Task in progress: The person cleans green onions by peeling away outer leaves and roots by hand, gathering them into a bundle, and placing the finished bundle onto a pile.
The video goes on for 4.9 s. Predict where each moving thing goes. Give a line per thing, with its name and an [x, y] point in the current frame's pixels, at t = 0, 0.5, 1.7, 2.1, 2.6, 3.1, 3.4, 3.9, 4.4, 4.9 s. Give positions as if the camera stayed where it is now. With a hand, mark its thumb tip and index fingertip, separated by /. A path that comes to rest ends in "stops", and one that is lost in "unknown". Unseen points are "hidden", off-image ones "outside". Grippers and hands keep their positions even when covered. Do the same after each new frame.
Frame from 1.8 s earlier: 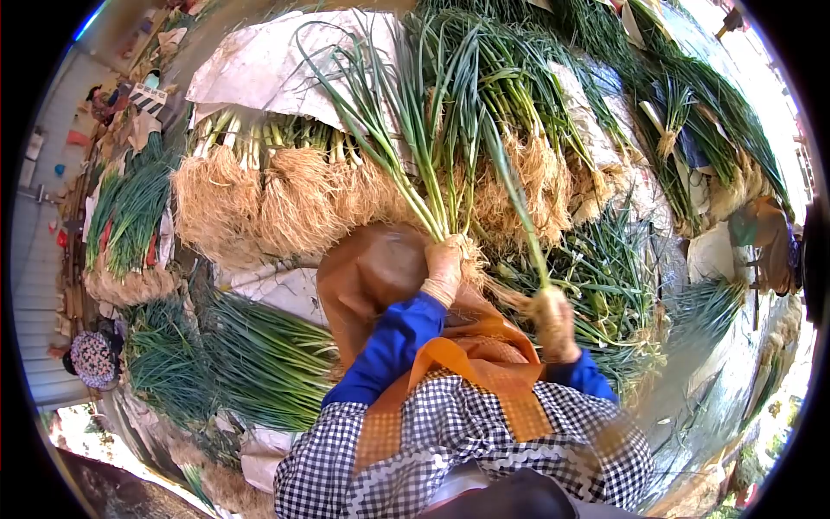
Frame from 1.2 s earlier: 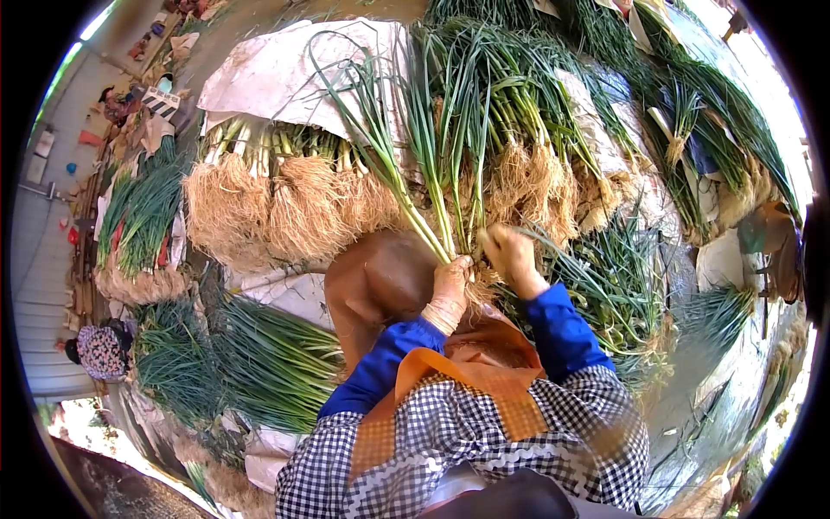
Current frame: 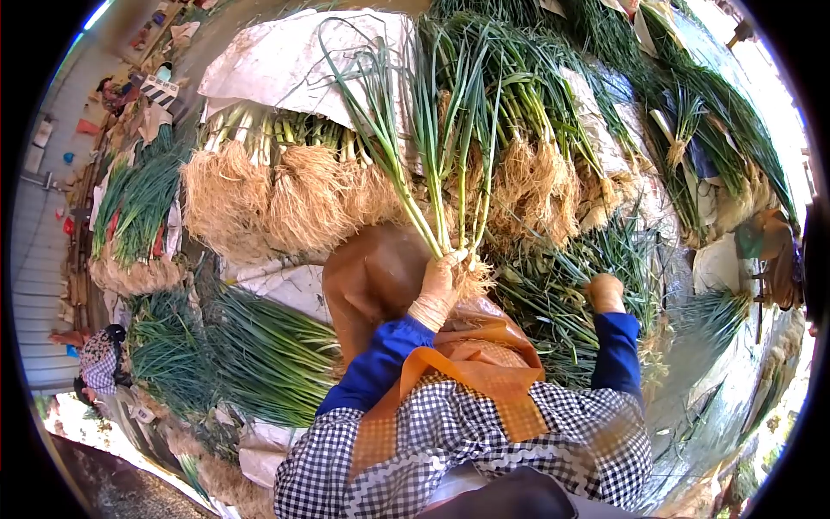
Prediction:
bunch of green onions with roots: [434, 175] [435, 177] [425, 194] [189, 41] [340, 142] [420, 177] stops
long green onion leaf: hidden hidden hidden hidden hidden [490, 163] [525, 199] hidden hidden hidden
left hand: [461, 251]/[468, 247] [453, 262]/[468, 253] [435, 284]/[454, 268] [150, 150]/[185, 36] [401, 210]/[412, 200] [478, 262]/[480, 253] [476, 260]/[476, 248] [481, 264]/[478, 254] [470, 263]/[475, 254] [453, 265]/[469, 254]
right hand: [573, 273]/[582, 281] [542, 252]/[542, 252] [524, 195]/[520, 188] [567, 200]/[571, 206] [498, 170]/[493, 177] [486, 207]/[494, 215] [547, 285]/[557, 288] [470, 203]/[475, 205] [511, 215]/[502, 225] [495, 259]/[494, 252]

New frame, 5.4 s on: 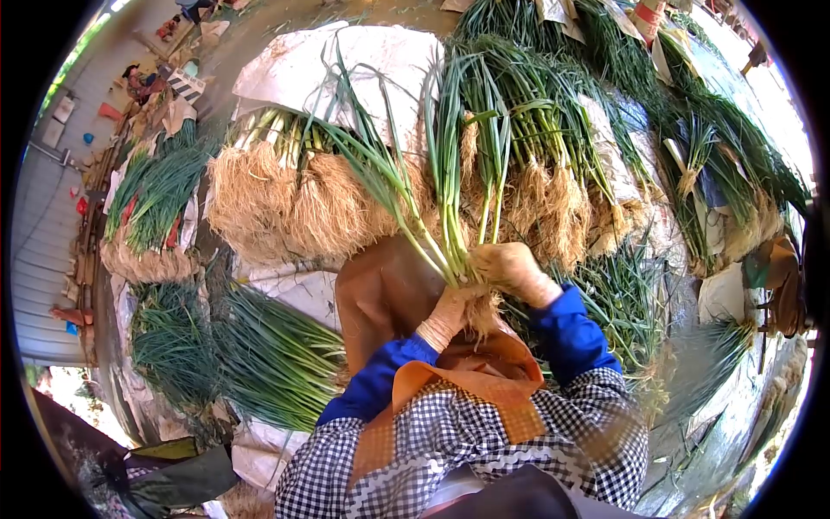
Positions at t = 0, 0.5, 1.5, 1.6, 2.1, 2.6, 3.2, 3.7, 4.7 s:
bunch of green onions with roots: [438, 201] [445, 207] [441, 180] [429, 174] [431, 179] [455, 193] [462, 195] stops
left hand: [482, 281]/[485, 274] [485, 290]/[490, 274] [456, 281]/[471, 262] [428, 263]/[445, 245] [478, 274]/[482, 254] [504, 285]/[507, 272] [502, 285]/[506, 276] [501, 288]/[511, 275] [496, 287]/[500, 275]
right hand: [477, 261]/[478, 259] [504, 288]/[509, 296] [521, 260]/[517, 272] [561, 203]/[559, 208] [561, 203]/[558, 205] [529, 260]/[537, 256] [515, 259]/[525, 273] [552, 262]/[556, 268] [498, 264]/[513, 271]

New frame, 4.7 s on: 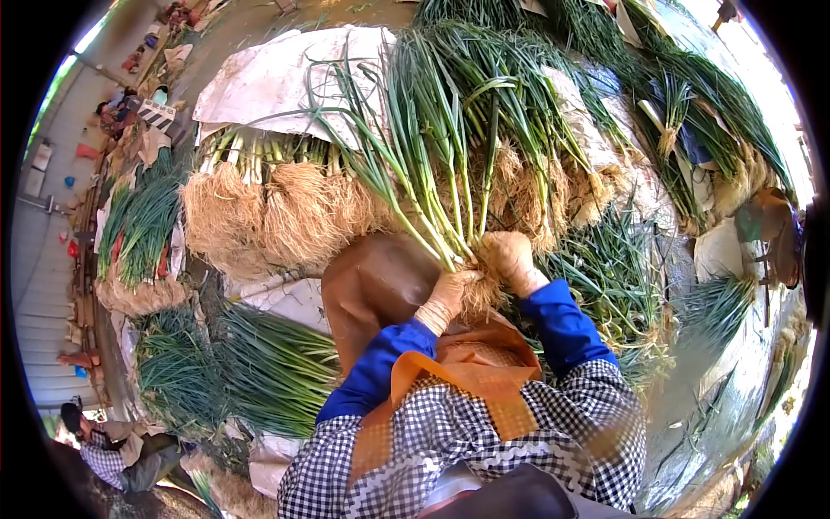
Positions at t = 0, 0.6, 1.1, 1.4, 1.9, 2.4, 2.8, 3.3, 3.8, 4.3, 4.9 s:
bunch of green onions with roots: [431, 184] [437, 181] [447, 185] [450, 184] [446, 182] [450, 177] [454, 174] [450, 177] stops
left hand: [475, 272]/[479, 260] [471, 270]/[478, 256] [486, 267]/[492, 262] [487, 267]/[495, 262] [476, 260]/[486, 253] [470, 262]/[481, 254] [462, 252]/[471, 252] [471, 254]/[482, 249] [465, 254]/[477, 250] [471, 263]/[477, 254] [476, 264]/[475, 253]
right hand: [473, 248]/[490, 253] [541, 208]/[547, 207] [549, 262]/[544, 276] [542, 245]/[552, 239] [583, 282]/[576, 290] [493, 260]/[494, 269] [537, 242]/[531, 240] [501, 240]/[504, 249] [499, 238]/[501, 236] [488, 251]/[486, 239] [482, 243]/[495, 205]

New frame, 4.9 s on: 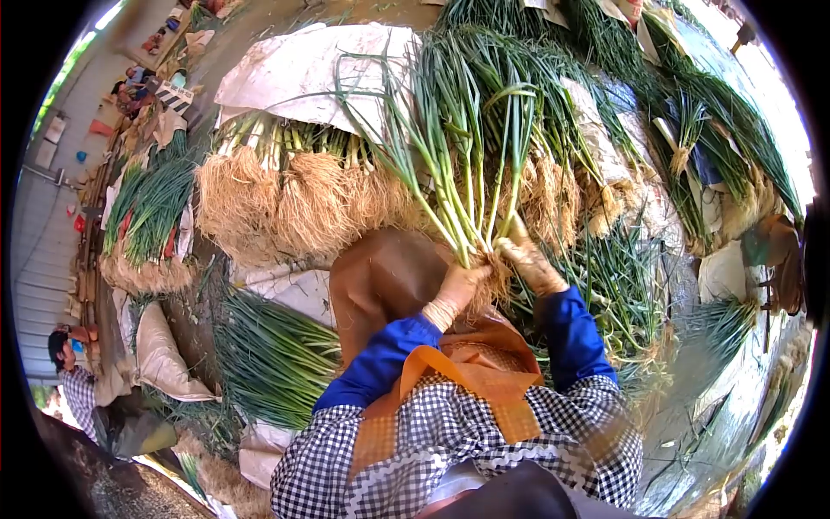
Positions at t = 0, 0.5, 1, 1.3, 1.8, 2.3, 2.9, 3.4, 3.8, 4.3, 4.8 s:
bunch of green onions with roots: [464, 179] [548, 187] [491, 210] [502, 229] [368, 221] [315, 170] [343, 161] [346, 160] [355, 169] [342, 191] [162, 418]
left hand: [486, 267]/[486, 256] [486, 269]/[483, 237] [493, 288]/[505, 267] [425, 338]/[463, 291] [314, 192]/[352, 172] [236, 158]/[247, 134] [362, 175]/[373, 171] [372, 173]/[377, 168] [381, 190]/[389, 178] [410, 251]/[421, 238] [182, 460]/[181, 437]
right hand: [496, 246]/[510, 210] [569, 267]/[542, 250] [532, 303]/[534, 270] [552, 251]/[544, 230] [602, 244]/[600, 224] [562, 311]/[566, 309] [464, 214]/[439, 203] [578, 287]/[581, 272] [483, 317]/[470, 315] [404, 331]/[417, 291] [360, 337]/[349, 302]

